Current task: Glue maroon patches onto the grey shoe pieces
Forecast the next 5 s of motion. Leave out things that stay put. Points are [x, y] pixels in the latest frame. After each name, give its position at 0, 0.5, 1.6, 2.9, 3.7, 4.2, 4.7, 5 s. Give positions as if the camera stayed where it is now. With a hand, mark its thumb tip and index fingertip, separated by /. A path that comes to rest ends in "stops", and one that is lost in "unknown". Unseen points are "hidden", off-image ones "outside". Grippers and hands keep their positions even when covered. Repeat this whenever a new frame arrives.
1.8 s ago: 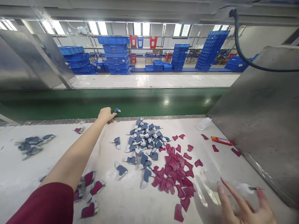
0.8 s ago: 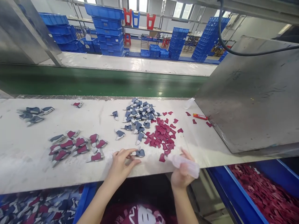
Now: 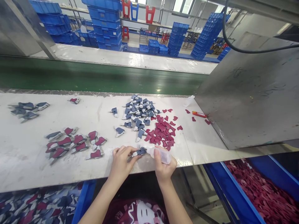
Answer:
clear plastic glue bottle: [161, 155] [162, 155] [163, 158] [158, 156] [191, 146] stops
maroon patch: [162, 154] [162, 154] [162, 154] [162, 154] [162, 154] [163, 153] [147, 156] [144, 157]
right hand: [155, 151]/[155, 148] [156, 152]/[156, 148] [158, 153]/[156, 151] [154, 151]/[152, 150] [186, 144]/[202, 144] [160, 152]/[163, 154] [150, 157]/[149, 154] [148, 156]/[147, 151]

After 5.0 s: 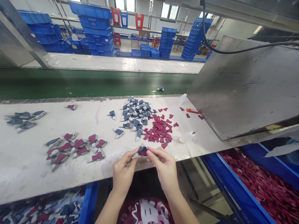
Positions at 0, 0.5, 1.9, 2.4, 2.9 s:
right hand: [148, 151]/[146, 148] [145, 154]/[148, 155] [143, 157]/[142, 152] [145, 149]/[141, 153] [138, 157]/[140, 151]

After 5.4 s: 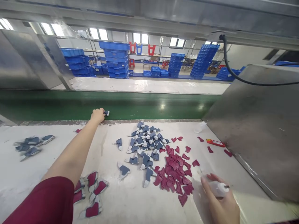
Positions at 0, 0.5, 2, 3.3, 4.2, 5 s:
clear plastic glue bottle: [217, 189] [234, 201] [179, 218] [173, 221] [209, 198] [210, 193]
grey shoe piece: [106, 113] [126, 170] [148, 201] stops
maroon patch: [183, 200] [183, 200] [183, 200] [183, 200] [183, 200] [185, 221]
left hand: [109, 113]/[106, 111] [123, 168]/[125, 164] [147, 205]/[146, 200] [146, 206]/[147, 201] [148, 206]/[147, 200] [151, 208]/[147, 197]
right hand: [204, 179]/[211, 176] [240, 196]/[236, 188] [170, 209]/[170, 201] [163, 214]/[164, 209] [205, 198]/[220, 200] outside

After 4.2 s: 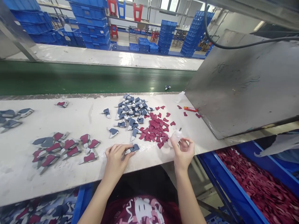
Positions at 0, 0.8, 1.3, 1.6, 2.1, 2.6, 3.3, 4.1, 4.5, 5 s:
grey shoe piece: [133, 149] [131, 146] [139, 151] [140, 153] [140, 155] [144, 154] [142, 155] [139, 156] [140, 155] [123, 163]
maroon patch: [160, 145] [159, 156] [145, 157] [140, 156] [141, 157] [143, 159] [143, 158] [140, 155] [139, 158] hidden
left hand: [133, 151]/[132, 148] [135, 150]/[132, 146] [137, 156]/[137, 149] [137, 160]/[138, 152] [139, 160]/[138, 153] [138, 163]/[142, 158] [136, 161]/[139, 156] [138, 161]/[140, 155] [140, 161]/[140, 156] [123, 165]/[123, 164]
right hand: [172, 139]/[183, 139] [159, 165]/[159, 157] [149, 158]/[148, 155] [145, 156]/[145, 156] [147, 157]/[146, 155] [148, 159]/[143, 156] [141, 160]/[140, 152] [141, 159]/[139, 158] [142, 158]/[138, 155] [128, 166]/[124, 161]

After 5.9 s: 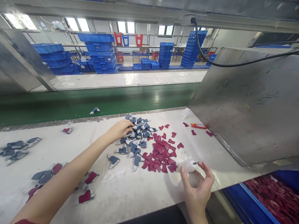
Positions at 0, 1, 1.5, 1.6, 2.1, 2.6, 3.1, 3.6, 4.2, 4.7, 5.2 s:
clear plastic glue bottle: [188, 166] hidden hidden [191, 168] [191, 176] [169, 191] [163, 190] [163, 191] [168, 197] [169, 196] [163, 196]
grey shoe piece: [95, 111] [95, 111] [71, 113] [75, 128] [134, 196] [136, 191] stops
left hand: [134, 129]/[135, 129] [67, 119]/[63, 118] [81, 118]/[83, 118] [88, 130]/[91, 130] [131, 191]/[134, 185] [134, 189]/[133, 187] stops

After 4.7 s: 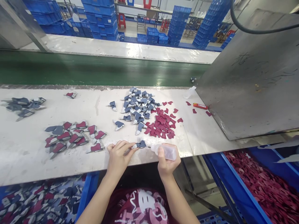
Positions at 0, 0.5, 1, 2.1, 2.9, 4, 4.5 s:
clear plastic glue bottle: [166, 151] [161, 150] [158, 148] [184, 139] [193, 139] stops
grey shoe piece: [140, 144] [140, 145] [140, 145] [141, 146] [135, 143] [132, 145] [131, 144]
maroon patch: hidden hidden hidden hidden hidden [159, 133] [151, 136]
left hand: [137, 147]/[136, 147] [137, 147]/[136, 146] [136, 147]/[136, 146] [137, 147]/[136, 147] [132, 145]/[130, 143] [130, 148]/[128, 145] [129, 148]/[127, 139]
right hand: [160, 148]/[162, 147] [156, 148]/[158, 146] [153, 146]/[156, 144] [179, 138]/[187, 137] [167, 138]/[162, 136] [161, 132]/[159, 132] [156, 135]/[157, 132]

